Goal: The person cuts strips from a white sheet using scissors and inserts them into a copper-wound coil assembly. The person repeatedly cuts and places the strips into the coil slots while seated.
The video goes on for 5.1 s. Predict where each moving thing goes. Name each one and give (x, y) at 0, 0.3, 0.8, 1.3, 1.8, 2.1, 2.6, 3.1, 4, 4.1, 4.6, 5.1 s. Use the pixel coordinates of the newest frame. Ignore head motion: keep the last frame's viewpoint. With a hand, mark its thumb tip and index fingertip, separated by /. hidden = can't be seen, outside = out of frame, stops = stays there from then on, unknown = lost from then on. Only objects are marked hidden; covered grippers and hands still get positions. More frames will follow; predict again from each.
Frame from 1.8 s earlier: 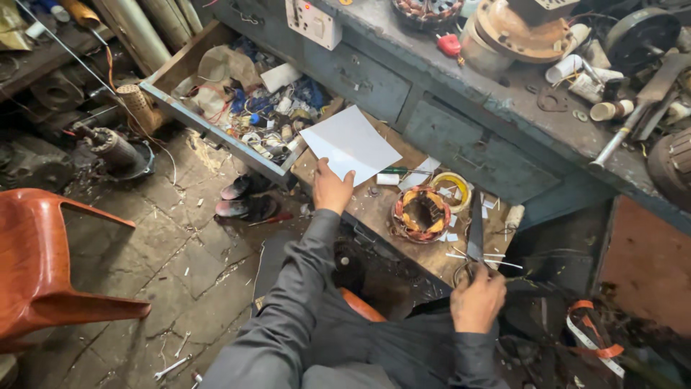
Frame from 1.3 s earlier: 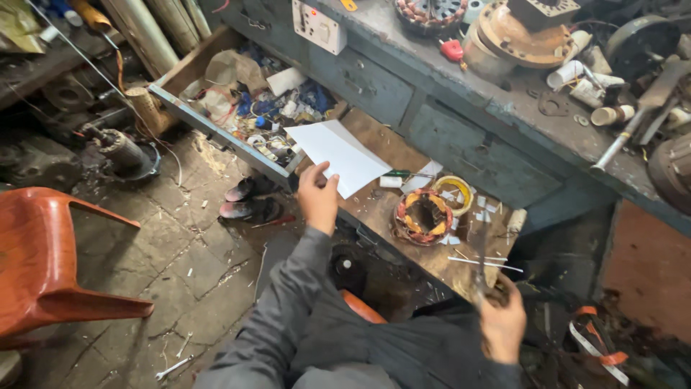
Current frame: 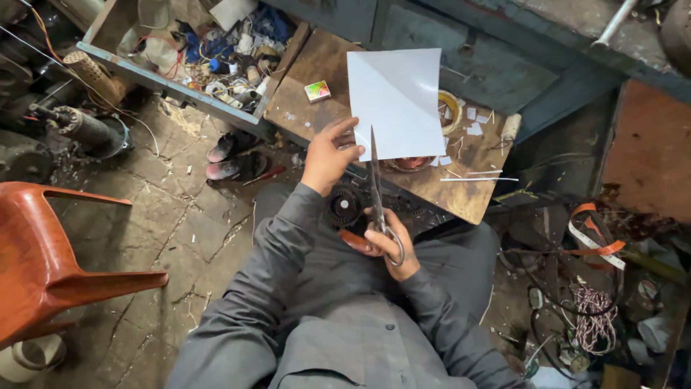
white insulation sheet: (395, 105) (389, 102) (386, 100) (387, 103) (388, 105) (392, 101) (397, 105) (390, 101) (374, 93) stops
large metal scissors: (378, 203) (371, 199) (367, 200) (365, 176) (363, 160) (366, 168) (372, 176) (375, 172) (366, 166) (373, 187) (380, 214) (381, 212)
white insulation strip: hidden hidden hidden hidden hidden hidden hidden hidden (319, 103) (317, 105) (337, 92) (351, 87)
left hand: (361, 152)/(357, 120) (353, 151)/(349, 119) (351, 150)/(347, 119) (353, 152)/(349, 120) (354, 155)/(349, 123) (358, 151)/(353, 122) (354, 113)/(349, 85) (351, 110)/(345, 82) (317, 98)/(312, 86) (305, 102)/(305, 97) (347, 133)/(334, 93) (359, 136)/(352, 99)
right hand: (368, 233)/(366, 212) (362, 227)/(361, 208) (359, 226)/(355, 212) (354, 204)/(353, 187) (352, 184)/(349, 177) (351, 187)/(349, 179) (354, 177)/(356, 180) (350, 165)/(354, 168) (358, 197)/(353, 181) (364, 221)/(359, 200) (371, 253)/(366, 224) (373, 246)/(364, 216)

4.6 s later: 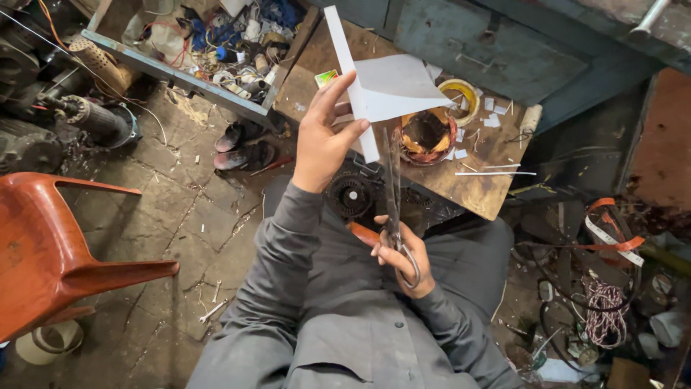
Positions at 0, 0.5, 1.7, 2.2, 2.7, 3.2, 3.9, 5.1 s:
large metal scissors: (393, 212) (395, 211) (404, 201) (402, 200) (413, 188) (409, 194) (414, 202) (417, 198)
white insulation strip: (352, 85) (366, 80) (395, 110) (399, 115) (406, 134) (401, 136) (410, 156) (414, 162)
left hand: (361, 129)/(348, 86) (374, 132)/(367, 93) (390, 166)/(393, 125) (393, 170)/(396, 130) (396, 188)/(403, 153) (399, 154)/(402, 120) (405, 162)/(407, 121) (410, 157)/(410, 119)
right hand: (383, 251)/(378, 221) (385, 246)/(376, 213) (387, 232)/(384, 196) (384, 231)/(385, 203) (395, 219)/(391, 198) (384, 225)/(389, 195) stops

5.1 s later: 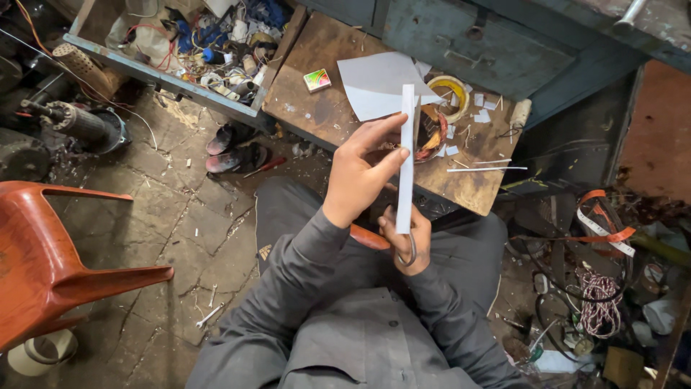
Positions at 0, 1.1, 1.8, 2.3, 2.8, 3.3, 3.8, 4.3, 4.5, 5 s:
white insulation sheet: (381, 85) (381, 85) (381, 85) (381, 85) (381, 85) (381, 85) (381, 85) (366, 47) (348, 48) (338, 83)
large metal scissors: (412, 194) (402, 204) (403, 205) (401, 205) (396, 221) (483, 181) (473, 144) (475, 153) (476, 157) (478, 165)
white insulation strip: (407, 159) (392, 179) (395, 181) (394, 181) (394, 152) (298, 81) (323, 240) (328, 232) stops
left hand: (403, 154)/(402, 116) (395, 144)/(384, 151) (398, 149)/(391, 152) (398, 149)/(389, 152) (382, 123)/(388, 118) (290, 76)/(290, 76) (319, 209)/(320, 209) (328, 209)/(327, 209) stops
right hand: (382, 221)/(388, 191) (376, 235)/(382, 199) (377, 237)/(384, 202) (378, 236)/(382, 203) (381, 243)/(382, 219) (469, 204)/(500, 192) (455, 172)/(465, 147) (420, 55)/(420, 43) (416, 59)/(409, 47) (380, 133)/(385, 116)

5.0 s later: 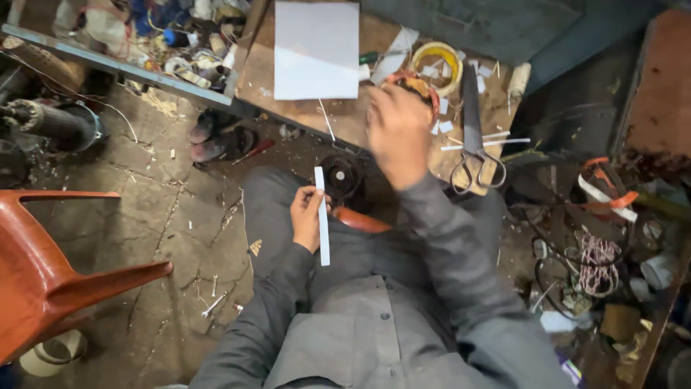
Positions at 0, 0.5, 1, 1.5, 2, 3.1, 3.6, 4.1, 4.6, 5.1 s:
white insulation strip: (323, 216) (326, 218) (360, 142) (379, 188) (302, 235) (333, 169) (302, 187) (309, 165) (334, 108) (347, 88)
copper-wound stator coil: (411, 99) (411, 99) (411, 99) (411, 99) (411, 99) (411, 99) (402, 108) (395, 115) (390, 114) (385, 113)
left hand: (321, 193)/(320, 193) (324, 194)/(324, 194) (377, 144)/(364, 131) (391, 172)/(393, 158) (292, 236)/(299, 230) (357, 159)/(341, 134) (315, 184)/(308, 177) (329, 161)/(321, 150) (356, 113)/(343, 96) (362, 94)/(352, 84)
right hand: (369, 111)/(373, 92) (411, 128)/(418, 111) (391, 274)/(389, 264) (423, 281)/(418, 268) (397, 143)/(384, 153) (505, 322)/(490, 302) (377, 151)/(386, 114) (409, 156)/(395, 130) (393, 105)/(388, 78) (397, 103)/(389, 81)

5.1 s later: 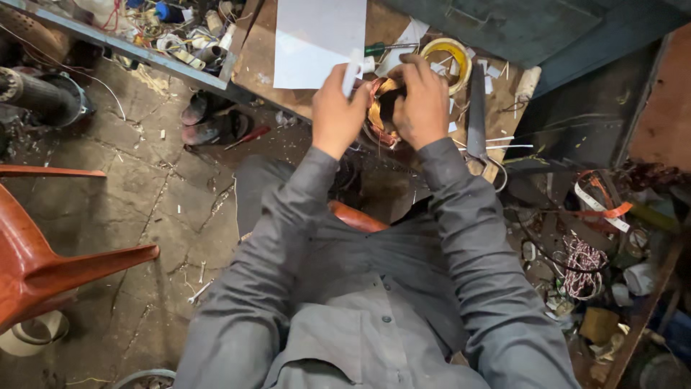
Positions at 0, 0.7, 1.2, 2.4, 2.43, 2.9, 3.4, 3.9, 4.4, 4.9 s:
white insulation strip: (350, 79) (364, 76) (371, 80) (364, 92) (365, 92) (364, 80) (337, 128) (191, 151) (302, 199) (316, 206)
left hand: (366, 87)/(356, 75) (376, 88)/(366, 79) (375, 88)/(372, 76) (375, 94)/(367, 82) (376, 94)/(369, 83) (376, 95)/(375, 92) (354, 132)/(340, 117) (195, 121)/(194, 125) (294, 170)/(296, 173) (315, 182)/(319, 181)
right hand: (402, 98)/(396, 75) (404, 95)/(406, 85) (395, 99)/(399, 77) (398, 92)/(403, 76) (398, 92)/(404, 76) (402, 94)/(404, 70) (390, 102)/(400, 100) (363, 126)/(383, 122) (369, 116)/(381, 118) (374, 114)/(383, 111)

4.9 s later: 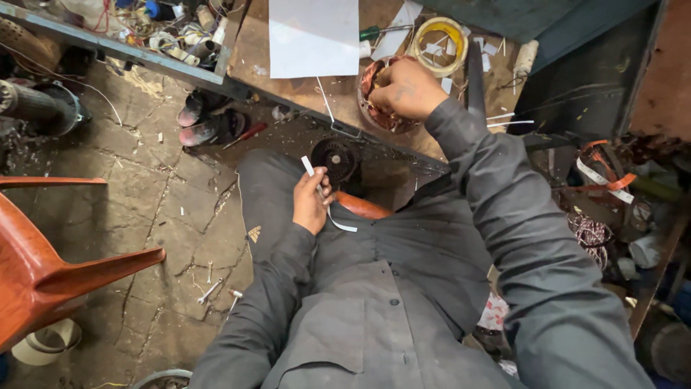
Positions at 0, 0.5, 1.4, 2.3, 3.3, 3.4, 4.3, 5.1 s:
white insulation strip: (322, 197) (324, 197) (324, 195) (327, 196) (342, 150) (361, 121) (368, 114) (502, 195)
copper-wound stator coil: (391, 95) (390, 96) (399, 93) (400, 94) (402, 92) (401, 92) (403, 96) (408, 95)
left hand: (319, 172)/(323, 171) (322, 173)/(326, 172) (322, 172)/(326, 171) (326, 173)/(330, 172) (364, 156)/(353, 141) (388, 136)/(366, 109) (394, 131)/(374, 101) (375, 151)/(380, 124)
right hand: (375, 99)/(385, 95) (370, 102)/(388, 96) (423, 109)/(418, 87) (411, 114)/(407, 104) (427, 94)/(444, 86) (422, 92)/(441, 85) (422, 96)/(430, 84) (497, 214)/(495, 209)

